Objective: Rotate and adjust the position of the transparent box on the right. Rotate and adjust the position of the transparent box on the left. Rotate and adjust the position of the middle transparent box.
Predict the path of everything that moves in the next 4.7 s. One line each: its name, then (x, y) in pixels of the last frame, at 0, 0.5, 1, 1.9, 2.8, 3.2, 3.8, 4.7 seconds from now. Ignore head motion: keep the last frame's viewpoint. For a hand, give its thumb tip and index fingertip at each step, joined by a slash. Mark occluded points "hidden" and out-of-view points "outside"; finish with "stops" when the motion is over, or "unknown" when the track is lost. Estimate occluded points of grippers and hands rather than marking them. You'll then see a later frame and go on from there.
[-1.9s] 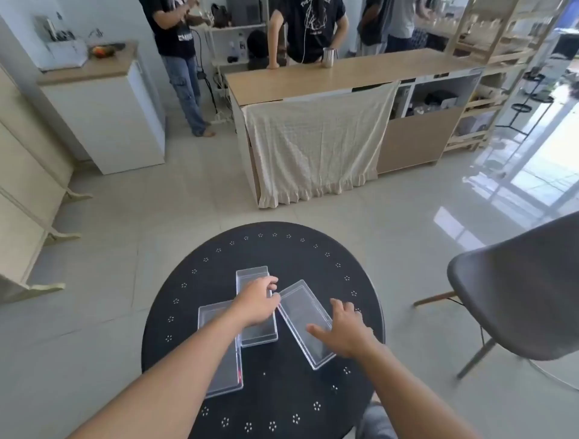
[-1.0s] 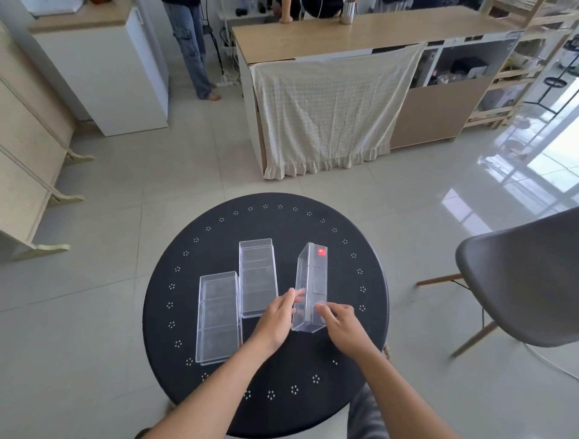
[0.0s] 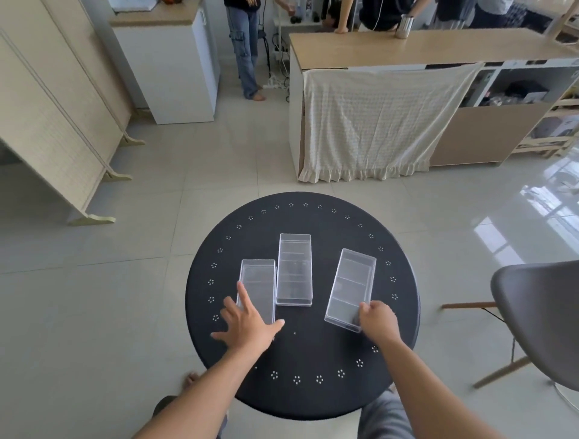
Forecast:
transparent plastic compartment box: (257, 297) (242, 304) (231, 298) (236, 290) (240, 279) (244, 274) stops
transparent plastic compartment box: (295, 269) (295, 269) (295, 269) (295, 269) (297, 268) (300, 269) (301, 280) (297, 293)
left hand: (284, 320)/(237, 283) (237, 338)/(214, 293) (214, 325)/(192, 302) (197, 279)/(213, 303) (219, 298)/(219, 310) (243, 318)/(250, 323) (284, 299)/(281, 301) (292, 342)/(293, 305)
right hand: (367, 306)/(365, 316) (287, 297)/(290, 283) (264, 302)/(274, 293) (262, 285)/(278, 263) (293, 299)/(311, 287) (286, 311)/(298, 277) (302, 304)/(311, 289) (308, 290)/(306, 300)

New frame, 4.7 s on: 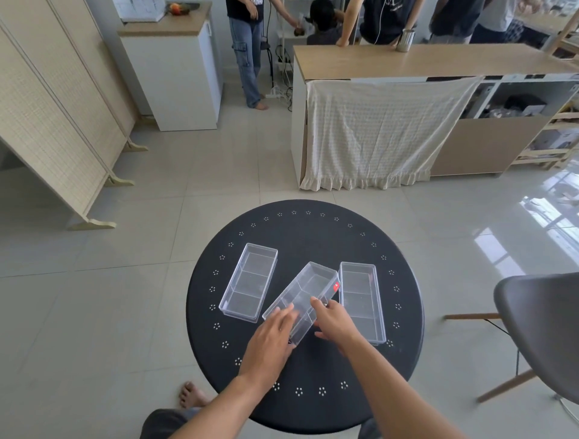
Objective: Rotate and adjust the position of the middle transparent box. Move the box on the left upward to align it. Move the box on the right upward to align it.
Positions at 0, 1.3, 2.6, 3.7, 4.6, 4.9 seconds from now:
transparent plastic compartment box: (249, 281) (259, 237) (262, 229) stops
transparent plastic compartment box: (301, 301) (295, 311) (281, 302) (269, 268) stops
left hand: (296, 352)/(297, 314) (247, 252)/(244, 242) (273, 320)/(274, 298) (246, 281)/(259, 262) (257, 281)/(259, 259) (304, 316)/(310, 295)
right hand: (313, 299)/(310, 309) (276, 247)/(278, 231) (310, 311)/(305, 288) (293, 281)/(291, 257) (304, 277)/(307, 250) (350, 283)/(356, 266)

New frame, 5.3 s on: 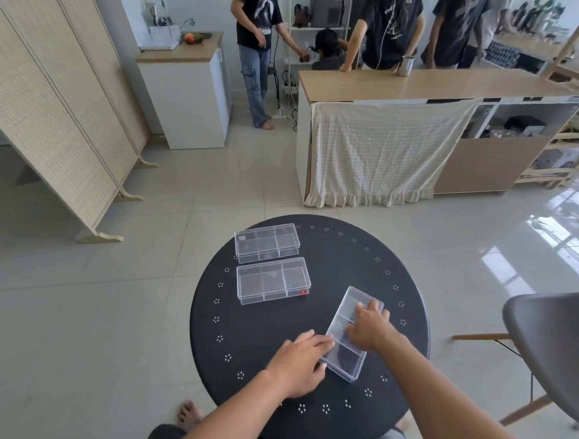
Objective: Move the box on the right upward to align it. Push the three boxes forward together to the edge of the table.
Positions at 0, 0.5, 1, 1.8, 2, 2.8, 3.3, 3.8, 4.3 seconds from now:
transparent plastic compartment box: (351, 333) (286, 327) (281, 320) (276, 301) (275, 298) (271, 293) stops
transparent plastic compartment box: (273, 280) (273, 280) (273, 280) (271, 268) (269, 265) (269, 264) (269, 262) (269, 269) (271, 267)
left hand: (322, 361)/(331, 338) (264, 338)/(266, 315) (259, 332)/(258, 307) (263, 313)/(257, 288) (263, 306)/(258, 284) (230, 257)/(225, 253) (240, 252)/(235, 242) (240, 258)/(239, 252) (235, 249)/(231, 241)
right hand: (351, 322)/(363, 309) (316, 331)/(320, 333) (298, 327)/(297, 306) (293, 311)/(292, 288) (291, 306)/(291, 284) (297, 249)/(306, 241) (296, 248)/(301, 236) (298, 254)/(301, 242) (307, 254)/(312, 247)

